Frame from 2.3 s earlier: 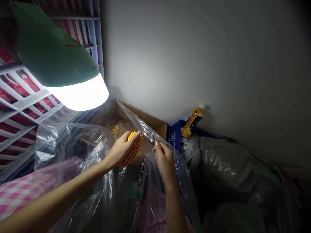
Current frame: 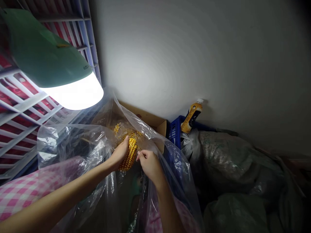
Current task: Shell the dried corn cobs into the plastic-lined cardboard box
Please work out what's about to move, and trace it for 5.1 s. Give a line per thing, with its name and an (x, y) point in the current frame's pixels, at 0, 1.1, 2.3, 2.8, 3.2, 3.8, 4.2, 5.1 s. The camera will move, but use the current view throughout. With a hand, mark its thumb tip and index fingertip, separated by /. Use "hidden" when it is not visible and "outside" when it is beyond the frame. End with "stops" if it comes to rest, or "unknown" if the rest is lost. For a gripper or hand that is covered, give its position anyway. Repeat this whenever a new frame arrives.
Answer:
small green-handled pick tool: (139, 154) hidden hidden (145, 152) (143, 157) (148, 150) (137, 151) (143, 161)
left hand: (130, 136)/(136, 146) (123, 138)/(130, 143) unknown
right hand: (140, 152)/(136, 161) (136, 150)/(131, 156) (139, 152)/(137, 157) (143, 150)/(141, 160) (141, 155)/(138, 164) (146, 148)/(142, 153) (139, 156)/(136, 161) (140, 159)/(138, 167)

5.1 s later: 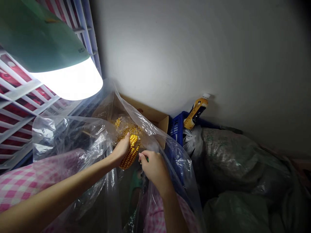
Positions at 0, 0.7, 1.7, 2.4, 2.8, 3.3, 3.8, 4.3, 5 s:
dried yellow corn cob: (131, 152) (132, 150) (131, 156) (128, 142) (125, 144) (130, 143) (133, 147) stops
small green-handled pick tool: (143, 156) (149, 146) hidden (146, 153) (135, 150) (148, 153) (150, 158) (139, 150) (150, 154)
left hand: (131, 134)/(137, 143) (133, 135)/(139, 141) (132, 142)/(136, 144) (129, 131)/(134, 132) (123, 134)/(128, 134) (131, 130)/(136, 133) (133, 131)/(138, 138) (128, 134)/(132, 136) (134, 132)/(137, 136)
right hand: (141, 154)/(138, 162) (148, 143)/(144, 147) (142, 142)/(139, 146) (145, 149)/(142, 154) (137, 158)/(133, 158) (143, 148)/(140, 155) (145, 154)/(144, 163) (140, 153)/(137, 159) (146, 152)/(145, 160)

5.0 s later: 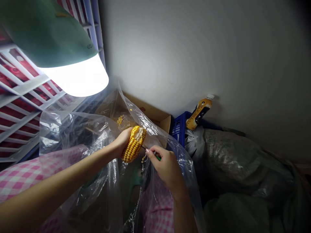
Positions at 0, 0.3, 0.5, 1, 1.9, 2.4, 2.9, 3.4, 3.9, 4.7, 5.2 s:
dried yellow corn cob: (134, 144) (134, 147) (133, 149) (134, 146) (120, 151) (118, 157) stops
small green-handled pick tool: (153, 153) (153, 156) (153, 156) (156, 153) (144, 153) (139, 152) (142, 156) (142, 154) (138, 154) (139, 144) (136, 149)
right hand: (149, 150)/(148, 158) (148, 153)/(148, 162) (148, 152)/(149, 162) (152, 150)/(151, 159) (139, 150)/(134, 151) (134, 149)/(130, 153) (137, 153)/(133, 159) (137, 152)/(133, 158) (132, 151)/(130, 160) (134, 144)/(133, 147) (132, 147)/(130, 154)

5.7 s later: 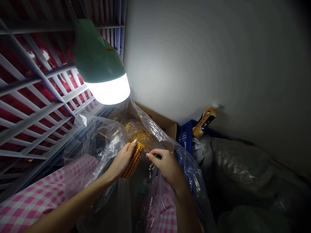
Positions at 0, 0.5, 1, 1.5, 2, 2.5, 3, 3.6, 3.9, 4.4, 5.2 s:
small green-handled pick tool: (153, 155) (155, 155) (149, 159) (139, 149) (152, 152) (148, 151) (150, 147) (153, 152) (151, 154) (154, 150) (154, 156)
left hand: (137, 141)/(138, 150) (139, 142)/(138, 151) (138, 147)/(135, 156) (132, 140)/(137, 152) (137, 140)/(143, 151) (137, 143)/(138, 150) (132, 140)/(138, 147) (134, 140)/(138, 148) (136, 142)/(137, 151) (133, 140)/(138, 147) (137, 144)/(135, 153)
right hand: (149, 153)/(147, 159) (151, 153)/(148, 159) (146, 156)/(146, 164) (141, 153)/(139, 156) (149, 150)/(147, 158) (149, 150)/(145, 158) (147, 145)/(145, 150) (149, 150)/(151, 158) (146, 152)/(149, 160) (151, 147)/(149, 153) (149, 154)/(151, 163)

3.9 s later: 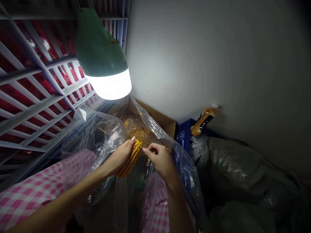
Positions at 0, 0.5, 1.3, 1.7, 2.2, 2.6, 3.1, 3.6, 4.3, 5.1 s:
dried yellow corn cob: (131, 159) (132, 156) (134, 156) (134, 151) (130, 152) (130, 153) (131, 155) (131, 156) (129, 153) (129, 154)
small green-handled pick tool: (150, 150) (153, 146) (153, 153) (152, 151) (151, 149) (150, 148) (152, 149) (151, 147) (147, 145) (142, 146)
left hand: (135, 138)/(136, 148) (133, 136)/(137, 143) (137, 141)/(135, 150) (134, 138)/(132, 147) (131, 134)/(132, 141) (133, 134)/(139, 143) (135, 135)/(141, 145) (135, 135)/(143, 149) (132, 132)/(140, 144) (130, 136)/(137, 146)
right hand: (145, 149)/(148, 157) (150, 144)/(148, 150) (148, 151)/(150, 159) (143, 150)/(139, 153) (140, 146)/(138, 149) (146, 144)/(146, 153) (147, 145)/(147, 154) (146, 143)/(146, 152) (143, 141)/(141, 148) (141, 141)/(138, 149)

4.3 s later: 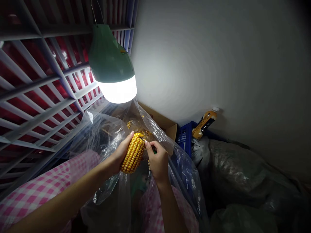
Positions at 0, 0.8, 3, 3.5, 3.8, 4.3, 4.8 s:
small green-handled pick tool: (151, 146) (146, 147) (152, 135) (155, 140) (156, 144) (160, 151) (159, 154)
right hand: (147, 142)/(145, 149) (144, 143)/(142, 150) (150, 133)/(143, 135) unknown

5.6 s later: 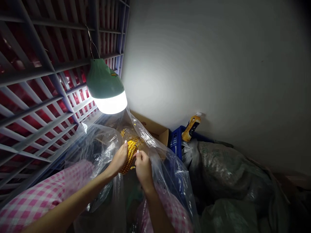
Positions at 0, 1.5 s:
small green-handled pick tool: (138, 152) (144, 157)
right hand: (140, 152)/(136, 158) (142, 155)/(140, 165)

